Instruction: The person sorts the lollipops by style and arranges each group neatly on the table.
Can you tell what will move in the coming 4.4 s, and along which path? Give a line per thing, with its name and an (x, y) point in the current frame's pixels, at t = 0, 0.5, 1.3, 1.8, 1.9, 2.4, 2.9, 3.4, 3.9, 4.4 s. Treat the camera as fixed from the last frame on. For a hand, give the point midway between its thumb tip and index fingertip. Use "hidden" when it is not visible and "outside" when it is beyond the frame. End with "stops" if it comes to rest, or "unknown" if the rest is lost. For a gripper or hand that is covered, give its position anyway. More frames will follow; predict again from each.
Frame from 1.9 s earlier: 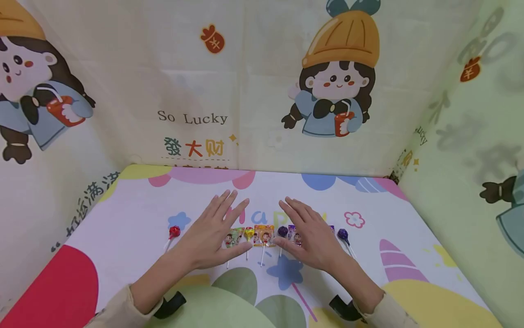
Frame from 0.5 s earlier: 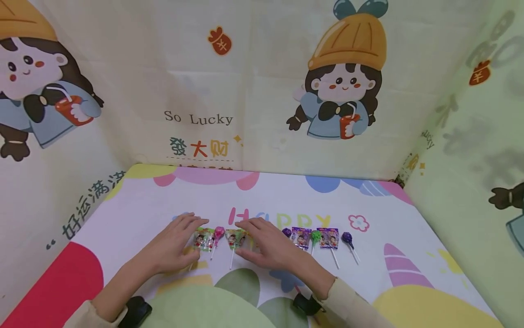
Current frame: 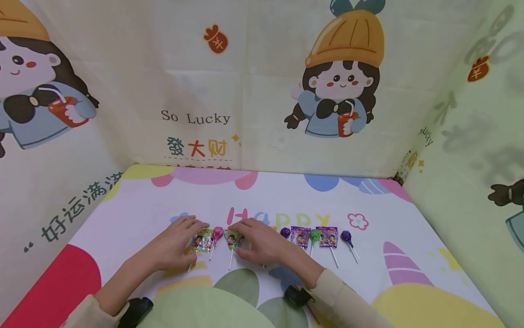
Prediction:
flat lollipop in green wrapper: (201, 241) (201, 242) (202, 242) (204, 239) (203, 239) (202, 237) (194, 216) (192, 203) stops
left hand: (198, 243) (199, 247) (199, 248) (202, 245) (202, 246) (200, 243) (190, 220) (188, 207) stops

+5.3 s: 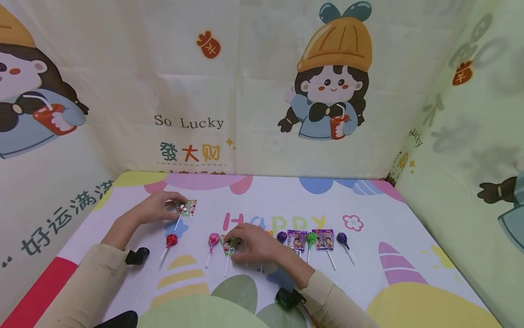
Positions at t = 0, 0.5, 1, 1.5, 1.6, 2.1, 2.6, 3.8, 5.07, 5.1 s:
flat lollipop in green wrapper: (229, 246) (230, 247) (231, 242) (230, 223) (229, 221) (216, 210) (208, 204) (203, 207) stops
right hand: (226, 253) (227, 253) (226, 248) (225, 228) (223, 226) (210, 215) (202, 207) (197, 212) (215, 214) (216, 215)

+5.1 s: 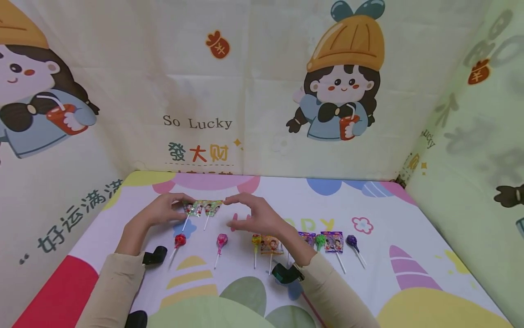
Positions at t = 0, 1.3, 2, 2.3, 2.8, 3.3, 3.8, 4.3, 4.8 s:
right hand: (225, 216) (248, 238) (262, 246) (265, 248) (268, 248) (269, 249) (269, 245) stops

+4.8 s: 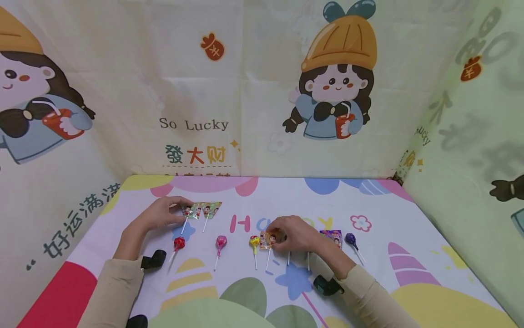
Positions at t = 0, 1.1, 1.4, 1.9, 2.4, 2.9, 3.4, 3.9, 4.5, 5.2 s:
flat lollipop in orange wrapper: (270, 240) (265, 225) (259, 220) (248, 214) (238, 209) (232, 208) stops
right hand: (269, 242) (263, 227) (257, 222) (245, 216) (235, 212) (228, 210) (226, 211) (224, 212) (224, 212) (230, 223)

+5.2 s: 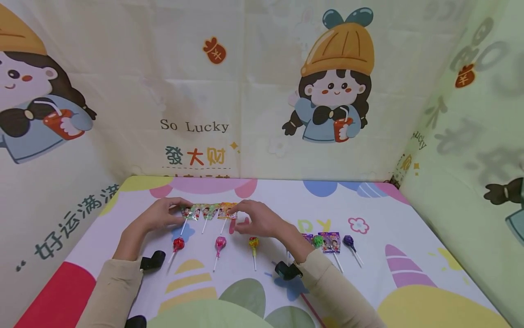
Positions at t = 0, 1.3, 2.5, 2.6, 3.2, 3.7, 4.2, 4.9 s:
right hand: (230, 224) (254, 233) (288, 238) (289, 239) (300, 244) (304, 246) stops

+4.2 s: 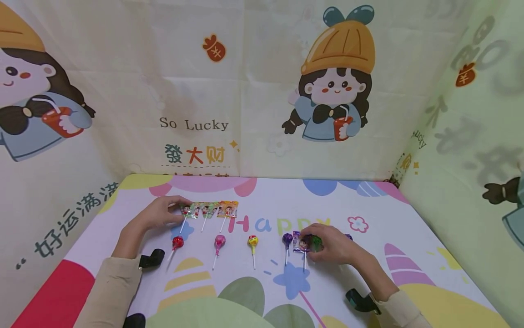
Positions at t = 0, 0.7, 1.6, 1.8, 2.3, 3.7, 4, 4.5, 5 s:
flat lollipop in purple wrapper: (302, 241) (302, 241) (300, 251) (297, 257) (297, 257) (296, 251) stops
right hand: (304, 249) (304, 245) (303, 241) (302, 241) (300, 248) (295, 255) (300, 259) (300, 257) (294, 254)

